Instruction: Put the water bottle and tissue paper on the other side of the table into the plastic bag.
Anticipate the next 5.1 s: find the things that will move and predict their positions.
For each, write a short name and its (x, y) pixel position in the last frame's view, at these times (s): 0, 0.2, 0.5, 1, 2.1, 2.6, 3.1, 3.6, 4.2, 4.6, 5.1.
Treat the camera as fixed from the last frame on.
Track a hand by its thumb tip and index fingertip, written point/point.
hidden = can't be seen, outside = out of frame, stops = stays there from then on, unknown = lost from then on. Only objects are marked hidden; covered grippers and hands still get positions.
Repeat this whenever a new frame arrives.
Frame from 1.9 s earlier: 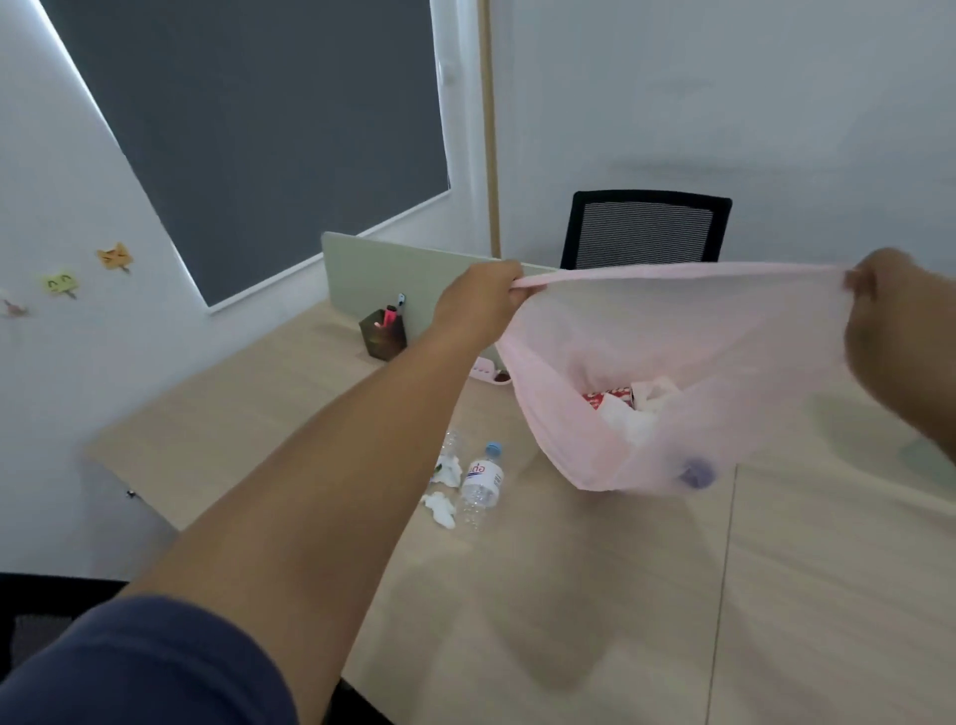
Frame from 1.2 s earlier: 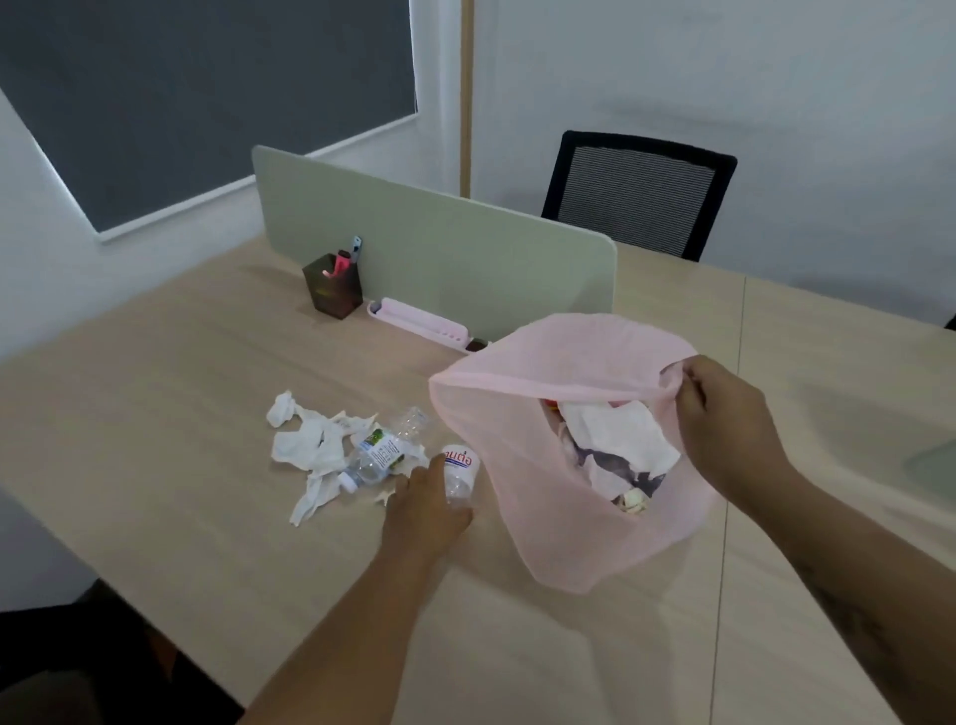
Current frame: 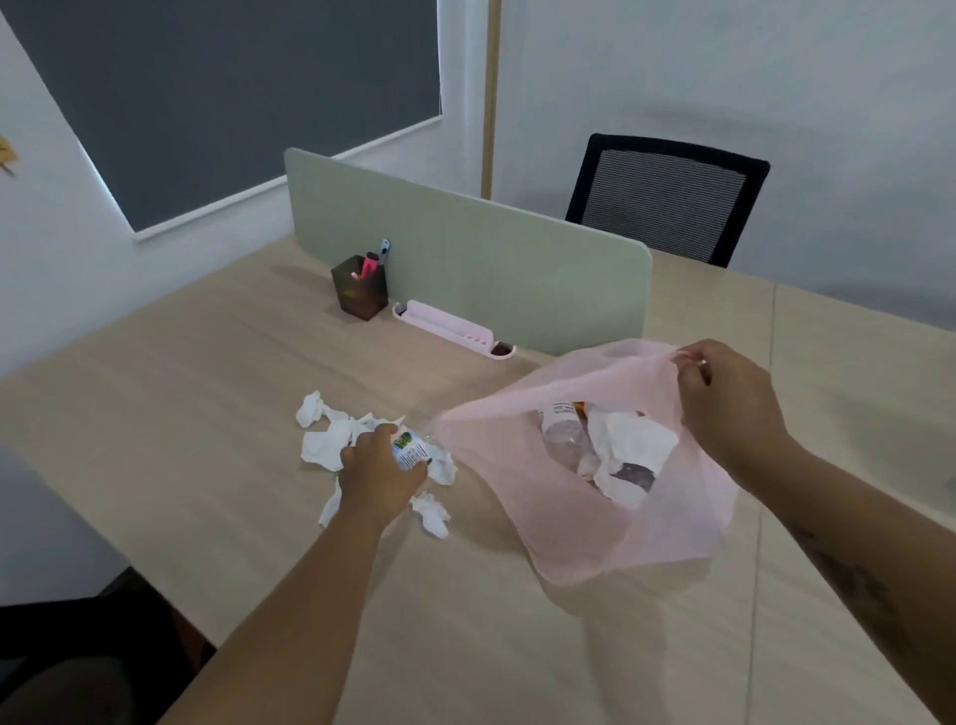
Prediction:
pink plastic bag: (605, 460) (595, 453) (598, 455) (635, 477) (581, 451) (634, 472) (641, 494) (570, 453) (554, 444) (573, 454) (605, 439)
water bottle with green label: (406, 447) (423, 446) (403, 446) (529, 453) hidden (603, 406) stops
bunch of white tissues: (373, 481) (373, 481) (373, 481) (373, 481) (407, 483) (577, 460) (561, 458) stops
white tissue piece: (324, 445) (324, 445) (324, 445) (324, 445) (324, 445) (324, 445) (324, 445) (394, 461) (372, 433) (514, 428) (531, 425)
small crumpled tissue: (312, 410) (312, 410) (312, 410) (312, 410) (312, 410) (312, 410) (312, 410) (312, 410) (379, 425) (520, 415) (533, 414)
left hand: (421, 460)/(393, 431) (434, 463)/(410, 424) (418, 464)/(390, 440) (555, 433)/(540, 450) (409, 478)/(404, 480) (596, 434)/(595, 443) (514, 469)/(509, 484) (390, 477)/(389, 478) (376, 443)/(369, 446) (516, 429)/(511, 425) (481, 415)/(440, 413)
right hand: (695, 359)/(674, 364) (690, 350)/(673, 353) (705, 348)/(688, 351) (744, 375)/(714, 378) (653, 366)/(634, 368) (750, 376)/(719, 380) (764, 399)/(729, 401) (614, 347)/(597, 360) (603, 352)/(584, 356) (652, 345)/(629, 349) (762, 327)/(731, 330)

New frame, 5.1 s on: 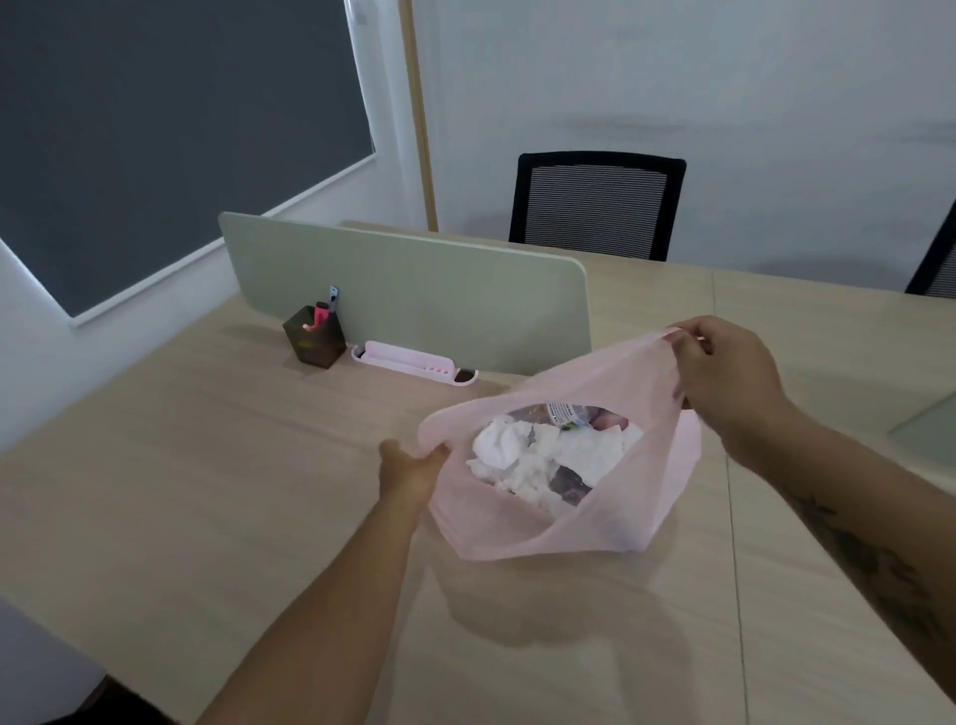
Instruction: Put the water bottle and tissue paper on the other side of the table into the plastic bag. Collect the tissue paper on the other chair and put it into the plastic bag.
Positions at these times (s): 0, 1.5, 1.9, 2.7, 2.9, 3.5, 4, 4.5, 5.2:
pink plastic bag: (565, 456) (559, 703) outside outside outside outside (314, 698) (313, 689) (320, 681)
left hand: (449, 448)/(410, 453) outside outside outside outside outside outside outside outside
right hand: (685, 329)/(660, 335) (555, 505)/(537, 526) (485, 615)/(470, 620) outside outside (331, 660)/(318, 671) (302, 612)/(307, 613) (309, 609)/(318, 607) (309, 614)/(323, 608)

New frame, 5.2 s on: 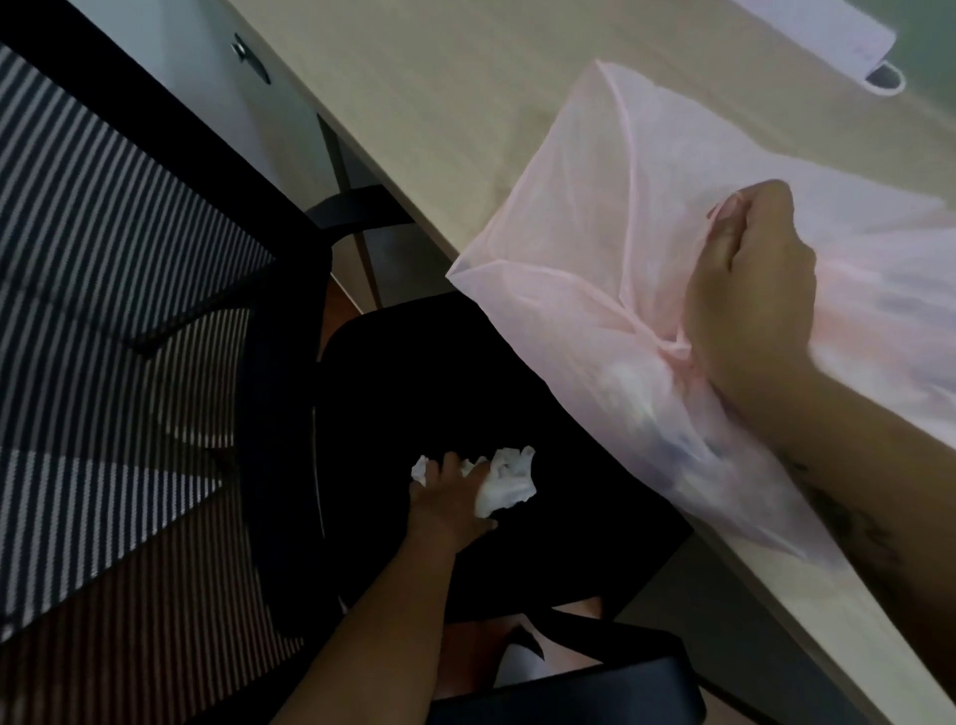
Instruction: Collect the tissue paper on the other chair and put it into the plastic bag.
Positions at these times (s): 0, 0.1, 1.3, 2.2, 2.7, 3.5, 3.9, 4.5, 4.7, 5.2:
pink plastic bag: (672, 306) (666, 308) outside outside (773, 365) (914, 396) outside outside hidden outside
crumpled white tissue wad: (493, 480) (495, 480) (721, 215) (690, 306) (690, 306) (690, 306) hidden hidden hidden hidden
white tissue scrap: hidden hidden (523, 467) (523, 467) (523, 467) (463, 144) (822, 251) hidden hidden hidden
left hand: (495, 519)/(484, 454) (484, 517)/(480, 465) (767, 227)/(769, 209) (706, 191)/(655, 168) (500, 486)/(475, 416) (417, 182)/(415, 165) (733, 275)/(703, 223) outside unknown
right hand: (745, 202)/(728, 219) (747, 207)/(728, 224) outside outside (869, 261)/(838, 277) outside outside unknown

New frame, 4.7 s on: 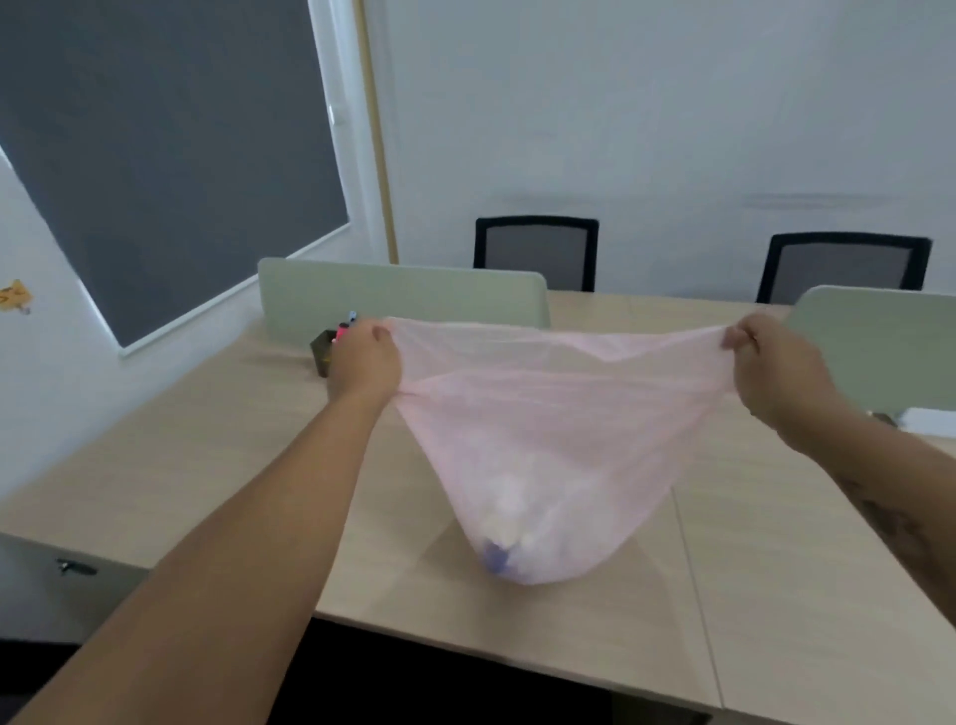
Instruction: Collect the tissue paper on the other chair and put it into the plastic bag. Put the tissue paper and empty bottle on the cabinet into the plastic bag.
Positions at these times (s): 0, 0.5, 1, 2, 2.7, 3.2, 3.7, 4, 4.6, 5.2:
pink plastic bag: (550, 441) (558, 483) (561, 527) (554, 524) (517, 484) outside hidden hidden hidden hidden
black mesh office chair: (373, 680) (373, 680) outside outside (296, 659) (296, 659) (296, 659) hidden hidden hidden
left hand: (374, 325)/(384, 342) (345, 372)/(345, 394) outside outside (336, 537)/(261, 531) unknown
right hand: (760, 328)/(737, 337) (723, 328)/(698, 342) (571, 330)/(557, 351) (588, 319)/(568, 339) (547, 287)/(537, 310) unknown

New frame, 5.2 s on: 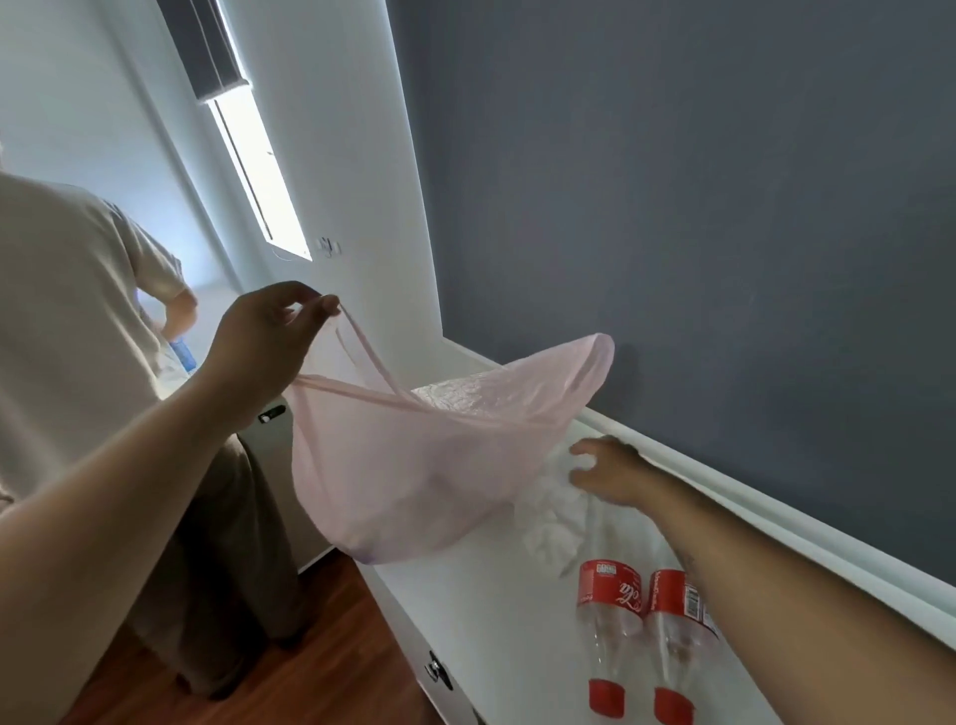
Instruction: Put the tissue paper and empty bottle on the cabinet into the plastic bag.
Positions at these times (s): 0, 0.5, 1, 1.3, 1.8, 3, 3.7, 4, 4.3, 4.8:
pink plastic bag: (433, 456) (424, 447) (412, 462) (402, 461) (415, 463) (430, 483) (406, 476) (416, 469) (413, 462) (436, 475)
crumpled white tissue paper: (553, 516) (544, 518) (586, 428) (613, 363) (392, 420) (472, 500) hidden hidden hidden hidden
empty Coca-Cola bottle: (609, 598) (609, 598) (609, 598) (609, 598) hidden (573, 583) (499, 475) (462, 430) (438, 460) (438, 460)
left hand: (334, 290)/(335, 310) (374, 351)/(346, 352) (320, 468)/(347, 413) (332, 333)/(299, 360) (343, 267)/(337, 319) (431, 336)/(420, 340) (380, 297)/(372, 307) (382, 317)/(375, 330) (390, 326)/(382, 337) (452, 339)/(445, 345)
right hand: (565, 471)/(571, 452) (543, 511)/(534, 490) (597, 429)/(598, 430) (620, 368)/(618, 355) (401, 417)/(392, 388) (547, 566)/(568, 525) (502, 444)/(472, 407) (452, 402)/(439, 400) (472, 384)/(474, 394) (580, 553)/(641, 491)

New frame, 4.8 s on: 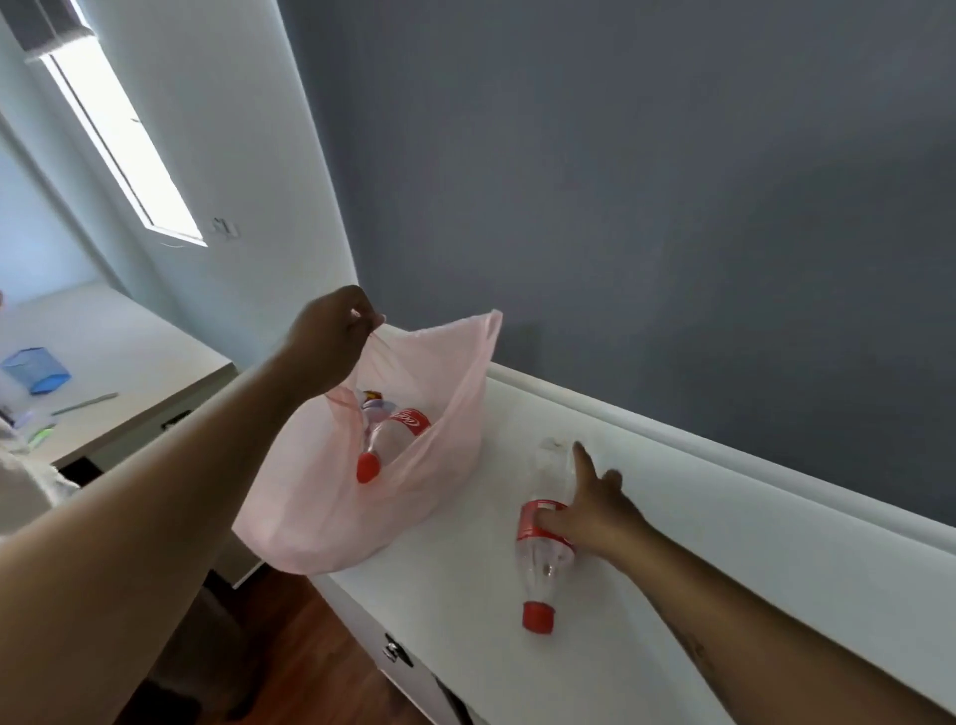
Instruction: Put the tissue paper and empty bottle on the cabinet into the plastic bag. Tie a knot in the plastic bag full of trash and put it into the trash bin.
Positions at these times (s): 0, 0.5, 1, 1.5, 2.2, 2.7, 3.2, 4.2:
pink plastic bag: (373, 456) (345, 459) (326, 459) (344, 436) (477, 384) (563, 393) (605, 470) (571, 458)
empty Coca-Cola bottle: (547, 528) (495, 498) (282, 398) (282, 398) (282, 398) (282, 398) hidden hidden
left hand: (375, 312)/(369, 319) (324, 306)/(316, 320) (295, 337)/(266, 336) (170, 371)/(183, 370) (319, 286)/(340, 296) (435, 239)/(430, 257) (487, 254)/(506, 284) (491, 303)/(518, 314)
right hand: (526, 511)/(578, 444) (511, 461)/(483, 434) (396, 387)/(426, 366) (470, 294)/(473, 309) (712, 288)/(688, 257) outside (911, 308)/(885, 346) (727, 366)/(689, 360)

